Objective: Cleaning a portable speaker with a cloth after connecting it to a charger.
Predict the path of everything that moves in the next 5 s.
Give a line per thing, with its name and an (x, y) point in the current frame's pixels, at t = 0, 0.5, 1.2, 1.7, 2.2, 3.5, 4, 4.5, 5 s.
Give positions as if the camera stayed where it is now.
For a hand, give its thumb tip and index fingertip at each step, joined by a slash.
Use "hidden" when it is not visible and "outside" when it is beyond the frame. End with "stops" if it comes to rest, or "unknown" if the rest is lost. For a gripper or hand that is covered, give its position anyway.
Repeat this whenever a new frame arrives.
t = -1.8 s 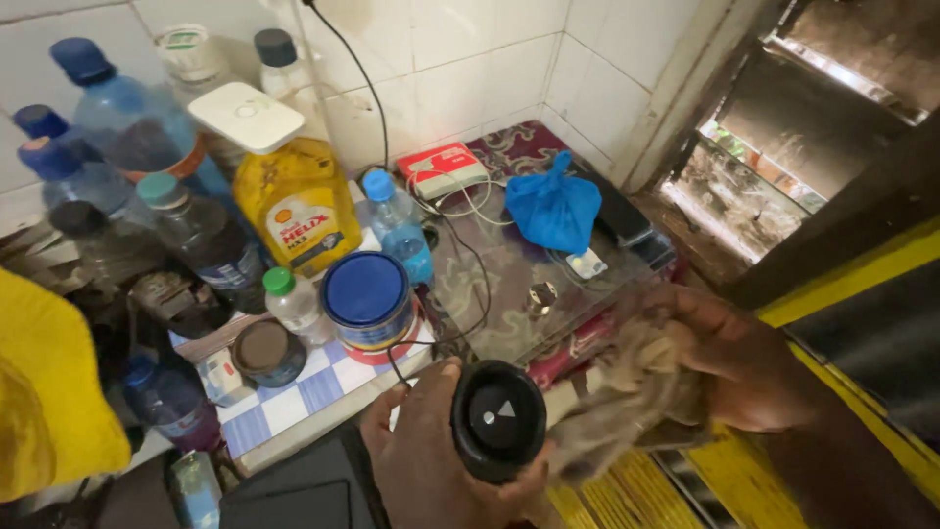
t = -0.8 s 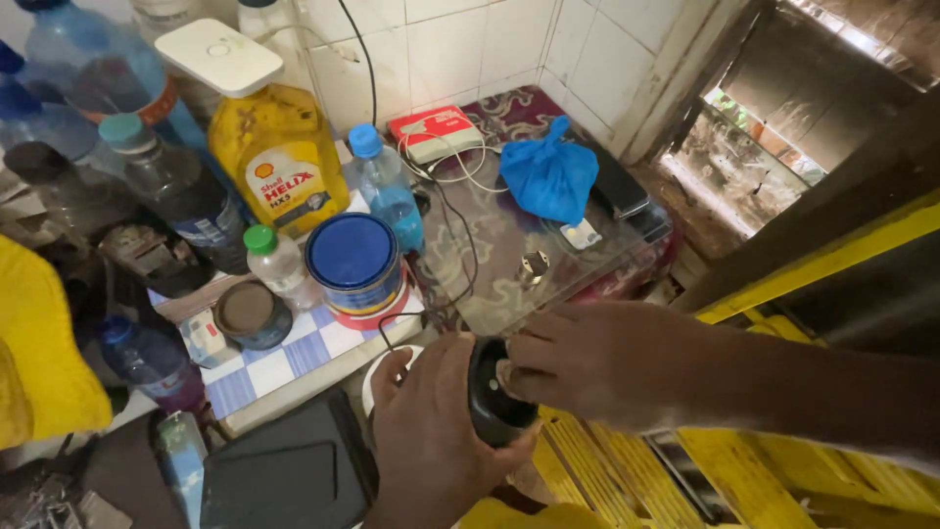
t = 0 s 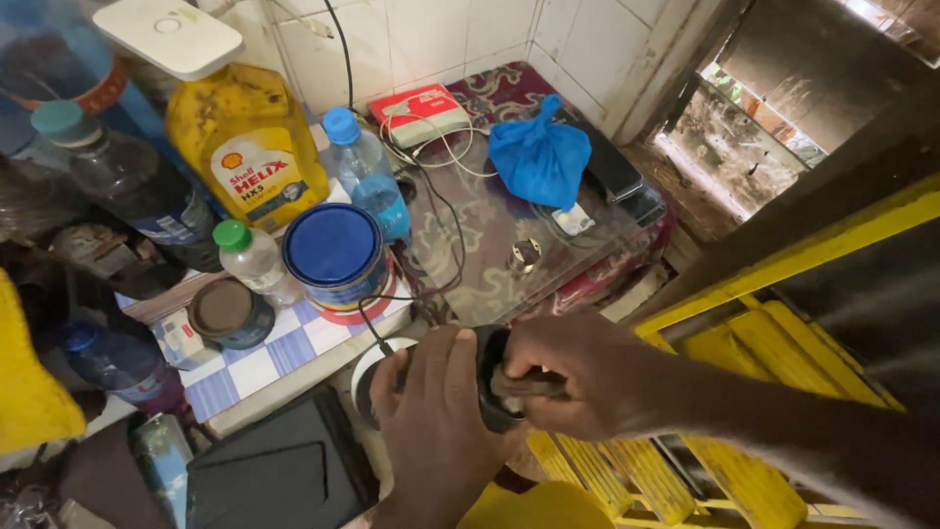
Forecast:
black JBL portable speaker: (491, 382) (491, 372) (472, 372) (481, 389) (496, 370) (491, 376) (481, 367) (495, 376) (493, 385)
beige cleaning cloth: (523, 386) (625, 350) (494, 341) (496, 373) (584, 474) (511, 367) (495, 354) (537, 374) (503, 365)
left hand: (526, 420)/(468, 337) (533, 400)/(447, 327) (519, 404)/(448, 326) (524, 424)/(463, 332) (537, 401)/(476, 333) (532, 413)/(467, 330) (520, 404)/(458, 322) (533, 406)/(470, 338) (535, 423)/(475, 336)
right hand: (527, 413)/(525, 387) (642, 299)/(626, 278) (511, 389)/(498, 337) (520, 399)/(486, 372) (535, 392)/(517, 352) (531, 385)/(494, 360) (517, 386)/(496, 358) (528, 382)/(529, 351) (526, 383)/(517, 356)

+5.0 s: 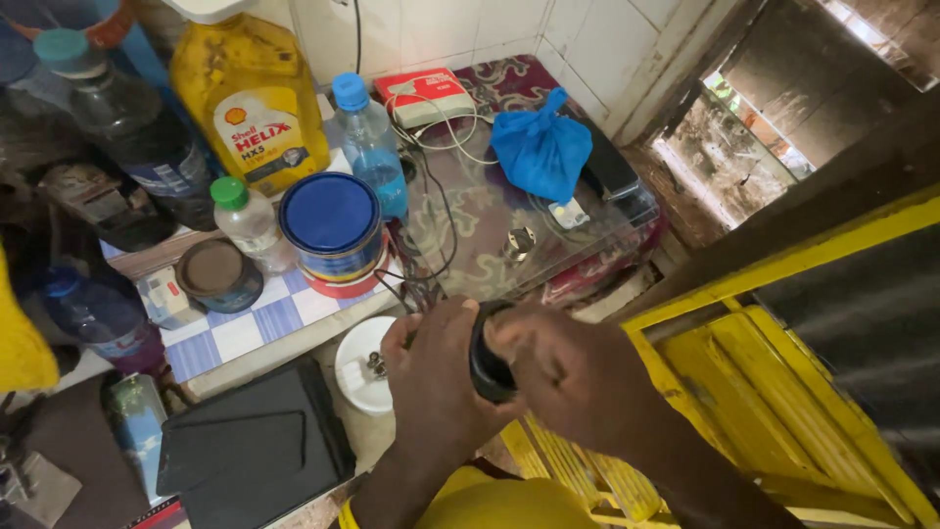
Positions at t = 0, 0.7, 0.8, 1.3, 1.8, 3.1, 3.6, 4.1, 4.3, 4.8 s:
black JBL portable speaker: (488, 356) (480, 354) (488, 362) (484, 336) (496, 341) (456, 400) (449, 408) (463, 400) (474, 401) (471, 397)
beige cleaning cloth: (499, 335) (515, 365) (517, 369) (528, 390) (543, 359) (533, 407) (498, 365) (495, 390) (489, 290) (490, 441)
black charging cable: (452, 240) (452, 240) (452, 240) (452, 240) (452, 240) (452, 240) (488, 229) (467, 239) (449, 204) (471, 225)
left hand: (527, 395)/(472, 305) (528, 405)/(480, 314) (523, 402)/(476, 311) (523, 389)/(465, 299) (536, 385)/(482, 301) (432, 300)/(455, 285) (406, 298)/(457, 298) (440, 287)/(469, 296) (435, 279)/(475, 294) (443, 275)/(477, 291)
right hand: (522, 353)/(514, 327) (531, 380)/(521, 353) (531, 390)/(526, 364) (534, 348)/(523, 323) (561, 371)/(533, 349) (481, 297)/(496, 270) (499, 405)/(502, 357) (483, 424)/(487, 413) (483, 325)/(491, 316) (477, 308)/(486, 294)

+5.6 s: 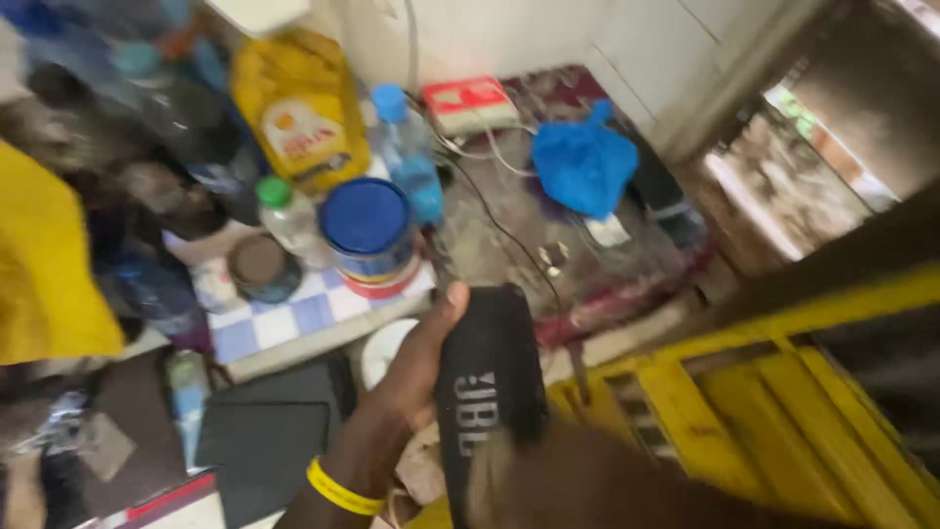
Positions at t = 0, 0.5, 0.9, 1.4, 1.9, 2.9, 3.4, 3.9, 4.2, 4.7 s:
black JBL portable speaker: (491, 400) (496, 402) (477, 358) (500, 387) (501, 385) (511, 369) (508, 437) (502, 369) (496, 366) (478, 380)
beige cleaning cloth: (495, 478) (603, 336) (503, 428) (556, 346) (516, 433) (481, 433) (499, 366) (477, 442) (469, 433) (519, 449)
black charging cable: (514, 240) (526, 216) (504, 205) (480, 219) (477, 234) (476, 234) (475, 227) (475, 225) (464, 222) (466, 217)
left hand: (455, 279)/(501, 300) (440, 287)/(498, 299) (446, 292)/(501, 290) (437, 286)/(509, 287) (468, 290)/(507, 297) (496, 294)/(518, 295) (492, 286)/(523, 306) (482, 281)/(511, 284) (475, 286)/(502, 283) (445, 286)/(489, 289)
right hand: (493, 340)/(510, 324) (645, 272)/(603, 270) (502, 411)/(514, 357) (554, 303)/(548, 284) (514, 390)/(515, 376) (485, 498)/(473, 480) (516, 382)/(504, 364) (490, 437)/(467, 431) (488, 471)/(487, 454) (510, 463)/(523, 435)

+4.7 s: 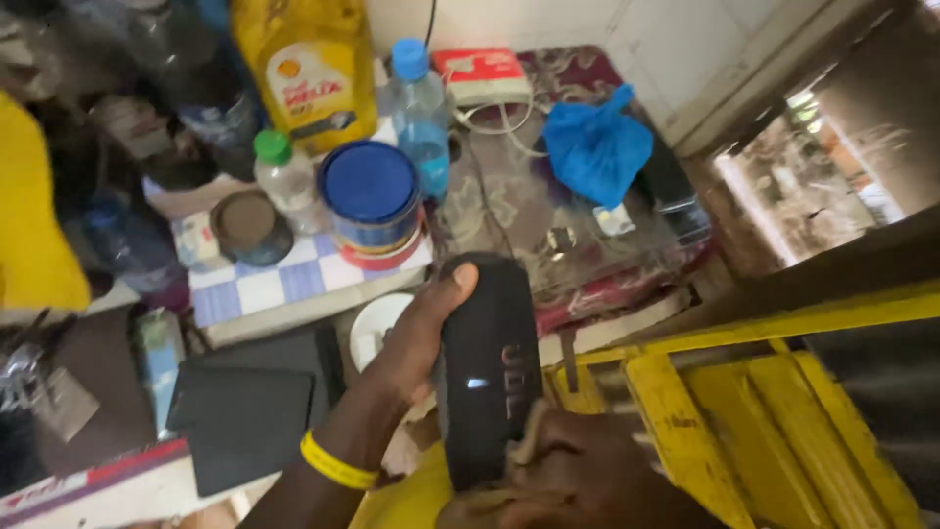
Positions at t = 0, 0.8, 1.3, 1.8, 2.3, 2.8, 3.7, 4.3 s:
black JBL portable speaker: (489, 375) (536, 422) (520, 396) (536, 424) (525, 396) (544, 402) (500, 407) (507, 402)
beige cleaning cloth: (529, 448) (536, 302) (566, 282) (478, 304) (547, 263) (602, 268) (543, 297) (538, 443)
black charging cable: (489, 206) (508, 222) (499, 213) (491, 198) (498, 207) (521, 216) (499, 205) (523, 230)
left hand: (465, 275)/(505, 282) (549, 349)/(551, 304) (533, 340)/(522, 286) (562, 354)/(534, 306) (528, 342)/(517, 285) (515, 371)/(545, 312) (455, 375)/(494, 332) (512, 340)/(497, 298)
right hand: (519, 462)/(533, 434) (538, 313)/(553, 288) (567, 293)/(571, 279) (477, 297)/(488, 272) (563, 261)/(556, 266) (626, 274)/(597, 252) (572, 313)/(560, 282) (560, 446)/(567, 403)

